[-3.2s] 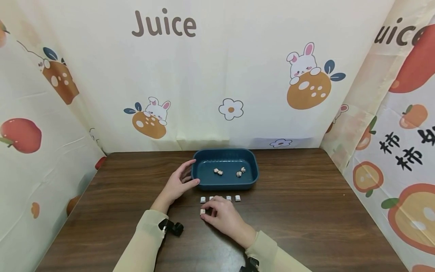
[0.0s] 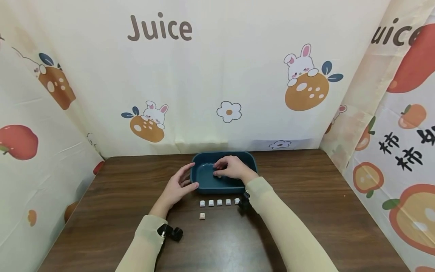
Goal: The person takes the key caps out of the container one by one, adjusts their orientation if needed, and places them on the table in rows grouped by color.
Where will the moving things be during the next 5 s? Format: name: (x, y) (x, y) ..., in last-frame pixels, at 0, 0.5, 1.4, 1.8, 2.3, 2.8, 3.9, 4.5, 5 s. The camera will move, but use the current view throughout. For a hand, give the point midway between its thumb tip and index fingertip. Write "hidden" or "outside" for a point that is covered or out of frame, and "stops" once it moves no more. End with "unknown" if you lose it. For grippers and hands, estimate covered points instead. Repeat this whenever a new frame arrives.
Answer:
pale pink keycap: (215, 174) (215, 173) (216, 173) (216, 173) (213, 170) (210, 164) (214, 184) (212, 200) (211, 208)
right hand: (214, 171) (214, 173) (214, 174) (214, 174) (211, 172) (209, 166) (212, 186) (210, 203) (209, 210)

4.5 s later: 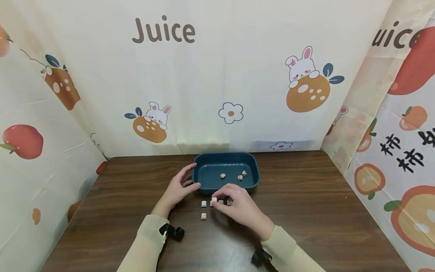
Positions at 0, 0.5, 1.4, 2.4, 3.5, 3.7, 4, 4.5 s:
pale pink keycap: (214, 200) (213, 208) (212, 216) stops
right hand: (212, 203) (211, 210) (210, 219) (211, 218) (211, 215) (212, 208) (217, 188) (218, 166)

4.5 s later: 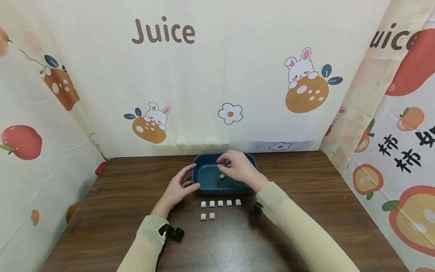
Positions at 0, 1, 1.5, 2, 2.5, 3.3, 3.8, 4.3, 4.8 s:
pale pink keycap: (222, 176) (221, 176) (221, 176) (222, 176) (221, 173) (220, 170) (219, 166) (222, 161) (222, 172)
right hand: (218, 166) (218, 173) (218, 176) (220, 179) (218, 176) (218, 172) (217, 168) (220, 163) (219, 174)

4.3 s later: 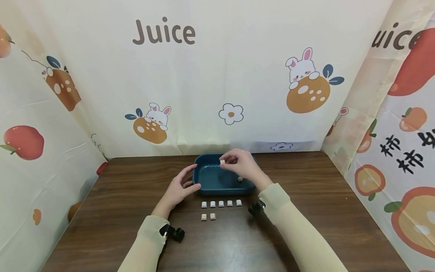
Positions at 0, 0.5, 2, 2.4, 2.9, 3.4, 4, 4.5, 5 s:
pale pink keycap: (222, 162) (222, 172) (223, 208) (222, 215) stops
right hand: (220, 164) (220, 174) (220, 211) (220, 217) stops

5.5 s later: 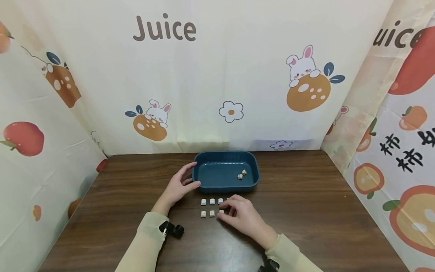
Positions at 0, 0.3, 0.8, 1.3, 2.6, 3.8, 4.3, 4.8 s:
pale pink keycap: (244, 172) (244, 172) hidden hidden hidden (232, 170) (231, 171) (227, 165)
right hand: (219, 214) (218, 209) (231, 173) (235, 165) (225, 171) (230, 171) (230, 172) (226, 167)

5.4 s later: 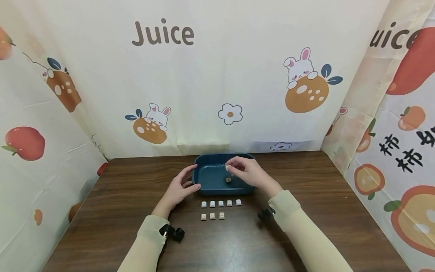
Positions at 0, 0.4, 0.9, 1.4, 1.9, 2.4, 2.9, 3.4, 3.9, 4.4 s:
pale pink keycap: (228, 168) (230, 171) (233, 176) (233, 191) (233, 200) (231, 208) (231, 213) stops
right hand: (227, 169) (230, 173) (232, 180) (232, 195) (232, 205) (229, 212) (230, 216) (229, 217) (230, 217) (231, 191)

